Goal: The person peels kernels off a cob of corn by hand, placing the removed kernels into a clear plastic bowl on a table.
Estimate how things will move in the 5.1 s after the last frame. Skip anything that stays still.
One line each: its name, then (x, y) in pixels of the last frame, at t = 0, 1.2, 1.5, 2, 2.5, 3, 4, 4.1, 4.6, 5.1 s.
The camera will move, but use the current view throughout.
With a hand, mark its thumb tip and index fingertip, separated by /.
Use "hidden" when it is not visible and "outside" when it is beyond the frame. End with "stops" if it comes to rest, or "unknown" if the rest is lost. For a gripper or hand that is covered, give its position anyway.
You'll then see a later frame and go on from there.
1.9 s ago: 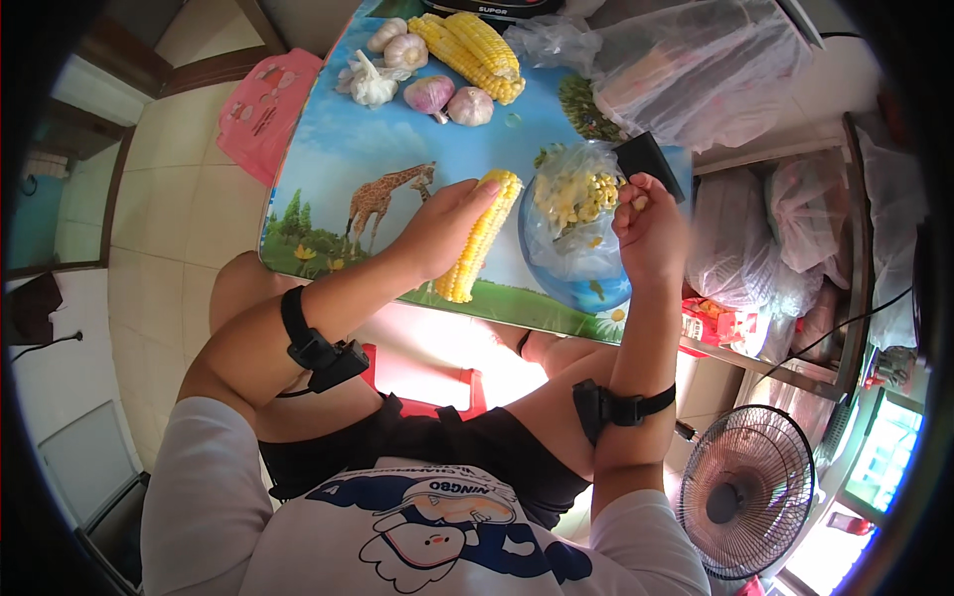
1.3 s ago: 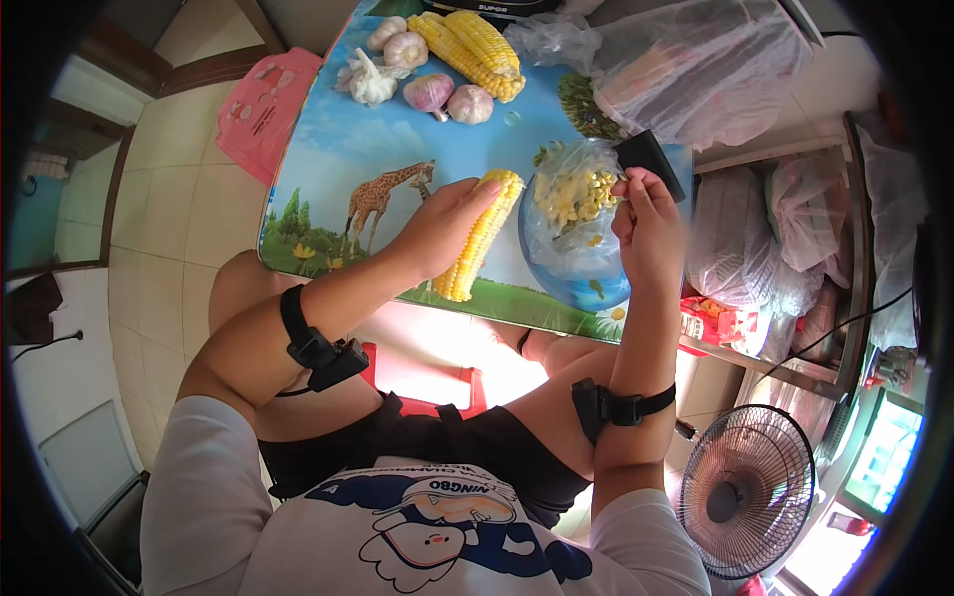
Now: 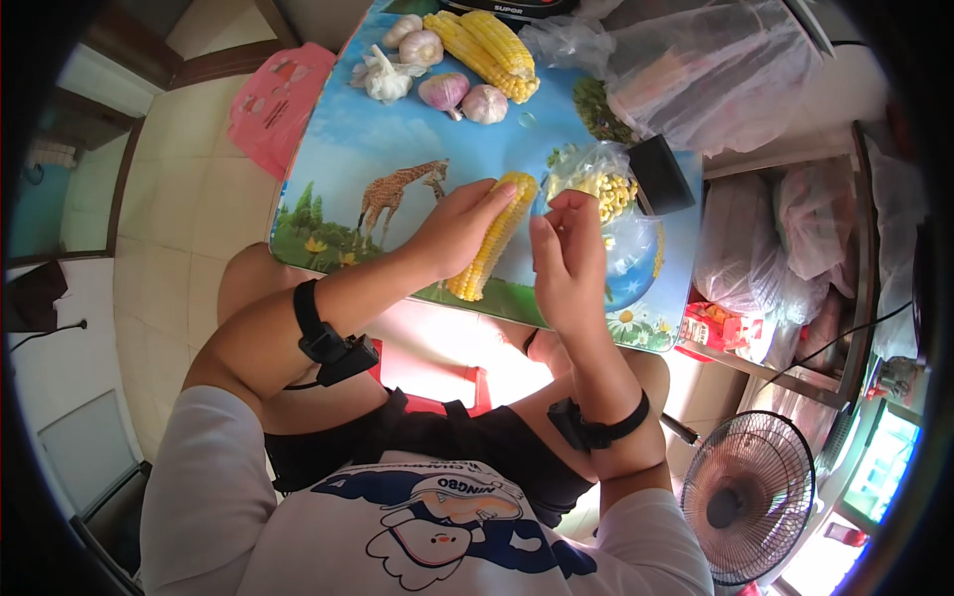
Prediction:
left hand: (507, 186)/(517, 207) (511, 188)/(511, 213) (507, 178)/(516, 208) (507, 178)/(517, 208) (514, 197)/(517, 219) (513, 193)/(511, 215) (506, 178)/(519, 204) (507, 179)/(519, 205) (512, 184)/(521, 205) (520, 205)/(518, 221)
right hand: (538, 218)/(551, 206) (535, 194)/(535, 173) (539, 196)/(538, 176) (638, 202)/(636, 191) (528, 195)/(527, 186) (531, 194)/(525, 176) (615, 185)/(611, 180) (639, 189)/(632, 184) (598, 197)/(598, 190) (540, 197)/(541, 194)

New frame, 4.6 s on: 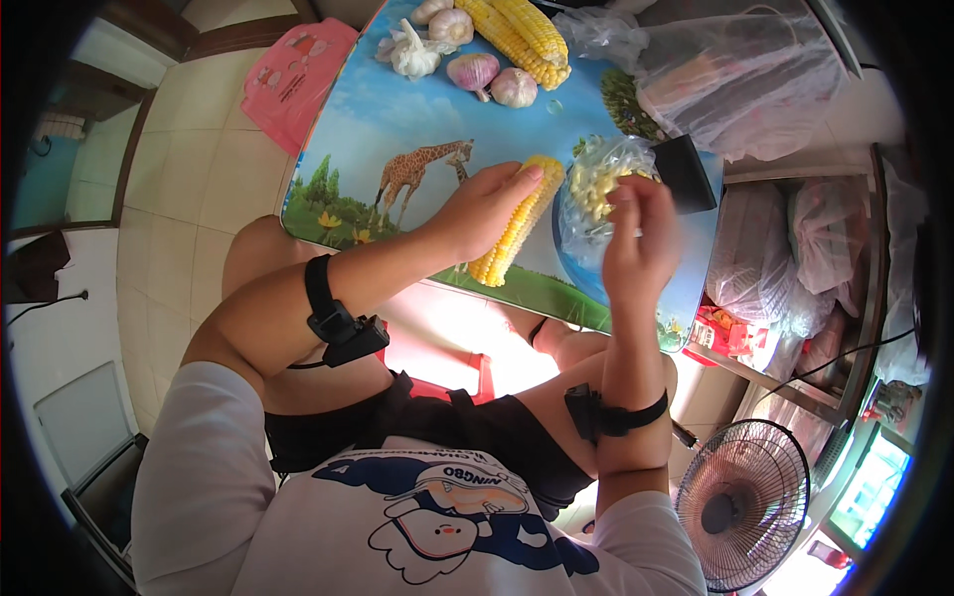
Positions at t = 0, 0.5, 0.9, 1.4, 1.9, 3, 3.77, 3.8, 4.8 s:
left hand: (537, 170)/(543, 192) (543, 191)/(539, 208) (541, 185)/(538, 207) (536, 175)/(545, 203) (536, 176)/(539, 204) (544, 191)/(545, 202) stops
right hand: (623, 190)/(623, 183) (564, 185)/(565, 182) (569, 185)/(559, 179) (579, 181)/(554, 169) (639, 186)/(633, 168) (569, 183)/(555, 189) (580, 179)/(558, 176) (582, 179)/(561, 175) (711, 191)/(694, 178)

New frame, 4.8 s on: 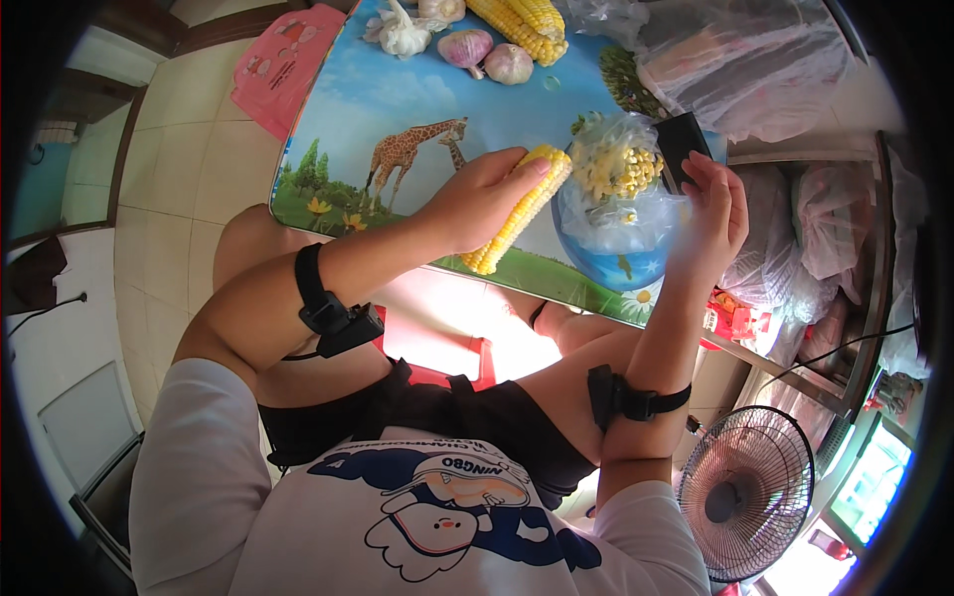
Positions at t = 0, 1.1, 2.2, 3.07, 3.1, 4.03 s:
right hand: (719, 173)/(702, 158) (669, 171)/(664, 159) (681, 189)/(687, 202) (692, 198)/(695, 198) (693, 196)/(697, 195) (684, 190)/(683, 184)

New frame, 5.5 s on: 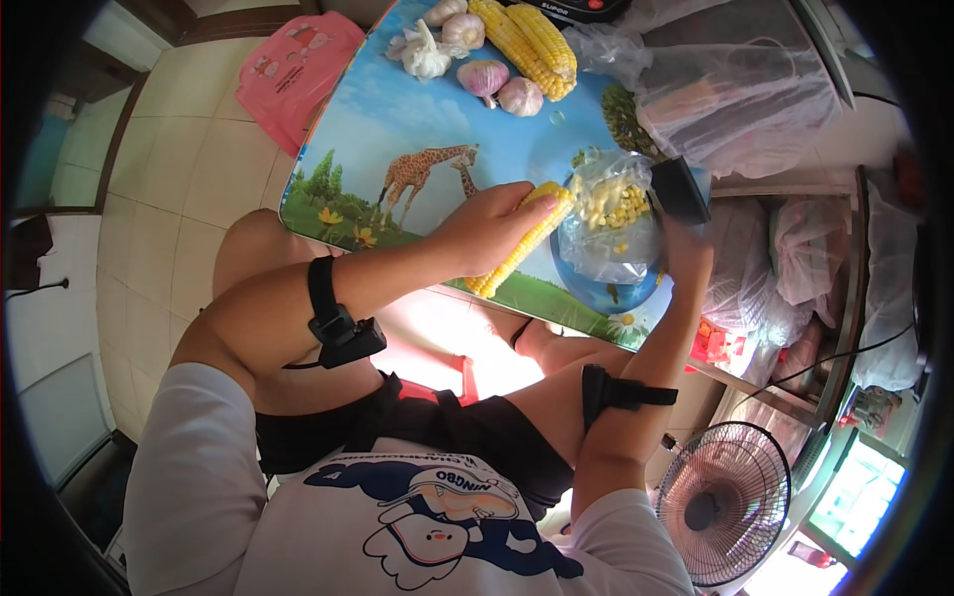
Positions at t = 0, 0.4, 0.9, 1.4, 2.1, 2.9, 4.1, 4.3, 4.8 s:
partly shelled yellow corn cob: (520, 238) (522, 239) (522, 239) (517, 235) (512, 235) (504, 211) (490, 183) (492, 186) (486, 180)
left hand: (551, 202)/(541, 224) (552, 202)/(540, 224) (552, 199)/(545, 218) (545, 194)/(547, 216) (536, 191)/(539, 209) (510, 166)/(516, 175) (512, 140)/(512, 163) (514, 144)/(517, 168) (506, 138)/(504, 163)
right hand: (667, 223)/(672, 237) (683, 236)/(676, 239) (658, 212)/(656, 214) (566, 198)/(573, 197) (625, 196)/(617, 195) (532, 224)/(539, 204) (499, 245)/(507, 236) (509, 233)/(512, 229) (507, 232)/(515, 224)

